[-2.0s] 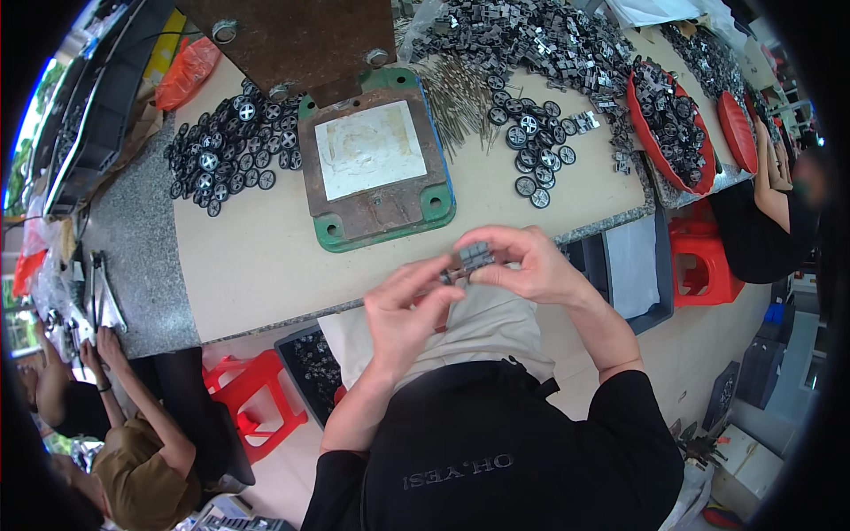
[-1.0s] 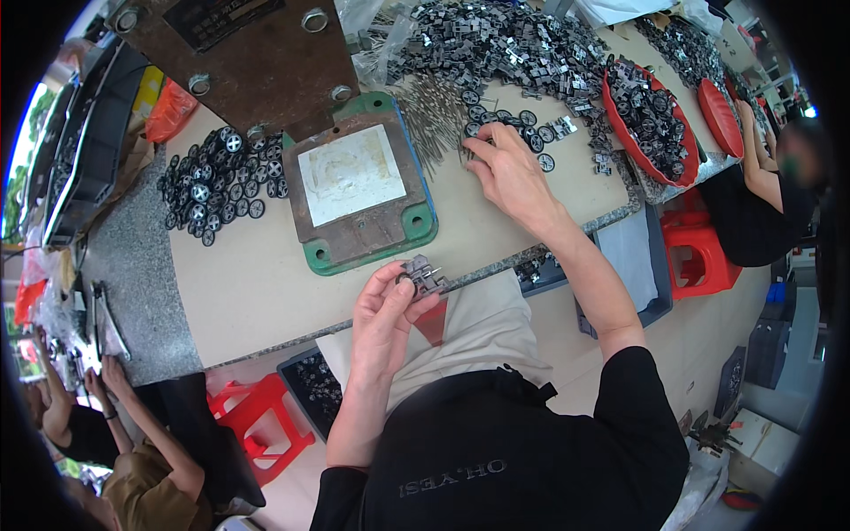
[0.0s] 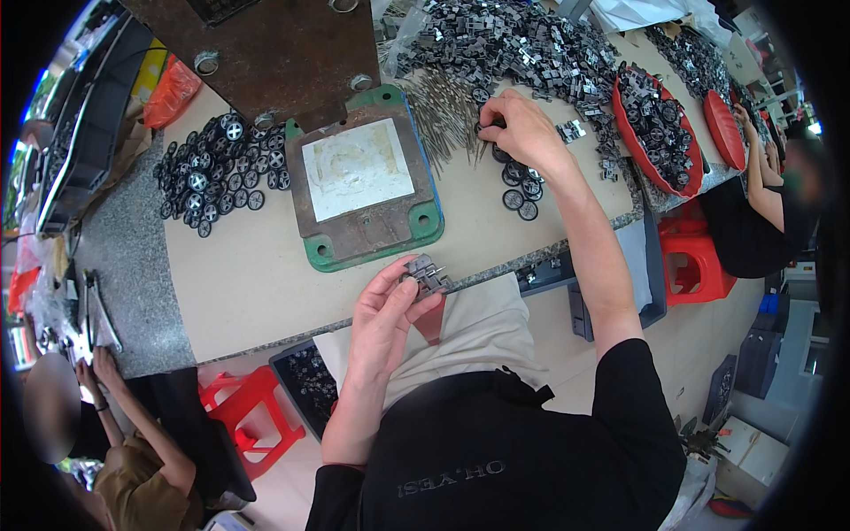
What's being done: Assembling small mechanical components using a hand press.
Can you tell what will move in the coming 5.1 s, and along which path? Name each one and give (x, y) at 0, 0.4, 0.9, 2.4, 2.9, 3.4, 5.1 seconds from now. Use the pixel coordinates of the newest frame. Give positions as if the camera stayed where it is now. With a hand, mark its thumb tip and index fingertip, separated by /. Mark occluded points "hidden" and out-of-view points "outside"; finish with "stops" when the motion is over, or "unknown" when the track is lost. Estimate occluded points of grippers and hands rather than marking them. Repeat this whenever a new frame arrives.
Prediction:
gray toy chassis block with axle: (426, 275) (425, 277) (426, 275) (429, 274) (428, 271) (431, 282) (355, 150)
small black toy wheel: (485, 127) (481, 117) (510, 151) (456, 263) (457, 258) (443, 269) (362, 134)
left hand: (406, 282)/(412, 257) (405, 284)/(411, 258) (408, 280)/(414, 255) (423, 296)/(414, 260) (426, 294)/(415, 258) (423, 295)/(412, 261) (360, 156)/(347, 147)
right hand: (488, 133)/(491, 118) (488, 133)/(490, 110) (511, 158)/(510, 142) (461, 271)/(444, 251) (457, 267)/(446, 244) (454, 274)/(450, 254) unknown

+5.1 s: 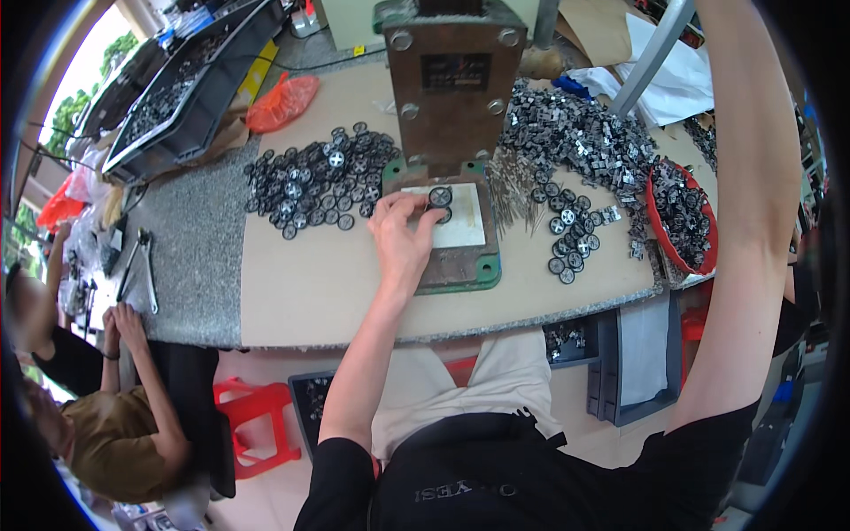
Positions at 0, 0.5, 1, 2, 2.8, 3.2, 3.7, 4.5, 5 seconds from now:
gray toy chassis block with axle: (433, 208) (424, 220) (437, 245) hidden hidden hidden hidden hidden hidden
small black toy wheel: (441, 196) (429, 209) (445, 266) hidden hidden hidden hidden hidden hidden
small black toy wheel: hidden hidden hidden (331, 233) (440, 324) (469, 317) (473, 320) (477, 319) (483, 323)
thin metal axle pin: hidden hidden hidden hidden (513, 233) (509, 282) (490, 310) (488, 315) (491, 318)
left hand: (437, 214)/(427, 205) (428, 224)/(418, 216) (427, 249)/(430, 231) (337, 236)/(324, 224) (429, 324)/(440, 304) (460, 324)/(468, 298) (464, 326)/(472, 299) (474, 325)/(473, 298) (478, 330)/(478, 303)

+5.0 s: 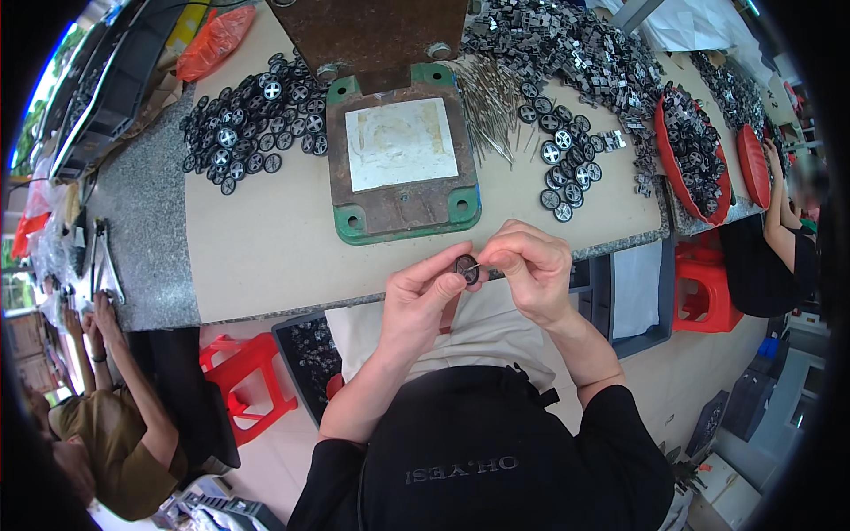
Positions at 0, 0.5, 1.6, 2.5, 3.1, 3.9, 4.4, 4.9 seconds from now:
small black toy wheel: (466, 269) (453, 262) (454, 263) (452, 263) (449, 262) (446, 260) (437, 257) (442, 265)
thin metal axle pin: (477, 265) (469, 252) (476, 251) (475, 250) (474, 249) (470, 248) (463, 251) (460, 258)
gray toy chassis block: hidden hidden (512, 227) (507, 223) (509, 222) (498, 223) (496, 230) (496, 234)
left hand: (461, 279)/(460, 243) (439, 266)/(451, 240) (450, 269)/(454, 241) (456, 275)/(448, 244) (450, 270)/(449, 243) (449, 270)/(446, 242) (441, 268)/(436, 236) (447, 275)/(439, 243)
right hand: (486, 256)/(486, 256) (509, 230)/(488, 196) (530, 243)/(497, 189) (516, 241)/(498, 191) (508, 225)/(508, 206) (506, 226)/(502, 221) (503, 242)/(498, 223) (501, 249)/(492, 234)

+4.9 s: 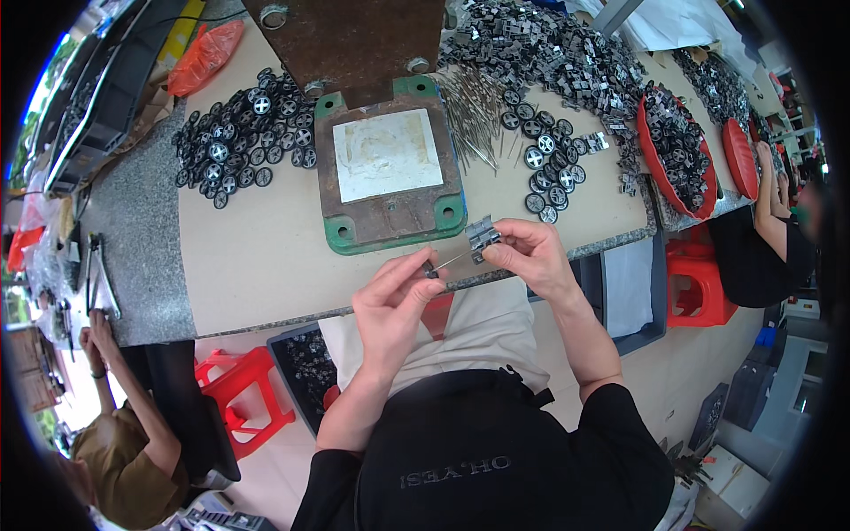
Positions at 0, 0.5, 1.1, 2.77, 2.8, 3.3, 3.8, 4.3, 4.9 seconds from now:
thin metal axle pin: (448, 263) (454, 262) (452, 263) (456, 257) (460, 256) (465, 258) (452, 250) (460, 252) (458, 255)
gray toy chassis block: (482, 239) (484, 245) (480, 247) (449, 261) (444, 261) (451, 260) (438, 254) (444, 256) (446, 257)
small black toy wheel: (534, 202) (534, 202) (534, 202) (534, 202) (534, 202) (525, 198) (485, 220) (483, 242) (477, 246)
left hand: (436, 281)/(427, 249) (427, 274)/(425, 248) (435, 279)/(427, 250) (434, 275)/(430, 243) (431, 275)/(429, 244) (427, 268)/(437, 248) (418, 266)/(425, 243) (428, 269)/(431, 243) (428, 269)/(432, 244)
right hand: (487, 253)/(479, 239) (488, 260)/(485, 242) (480, 254)/(479, 244) (472, 259)/(470, 237) (479, 254)/(477, 230) (527, 210)/(520, 190) (493, 235)/(489, 212) (493, 254)/(471, 228) (487, 254)/(461, 232)

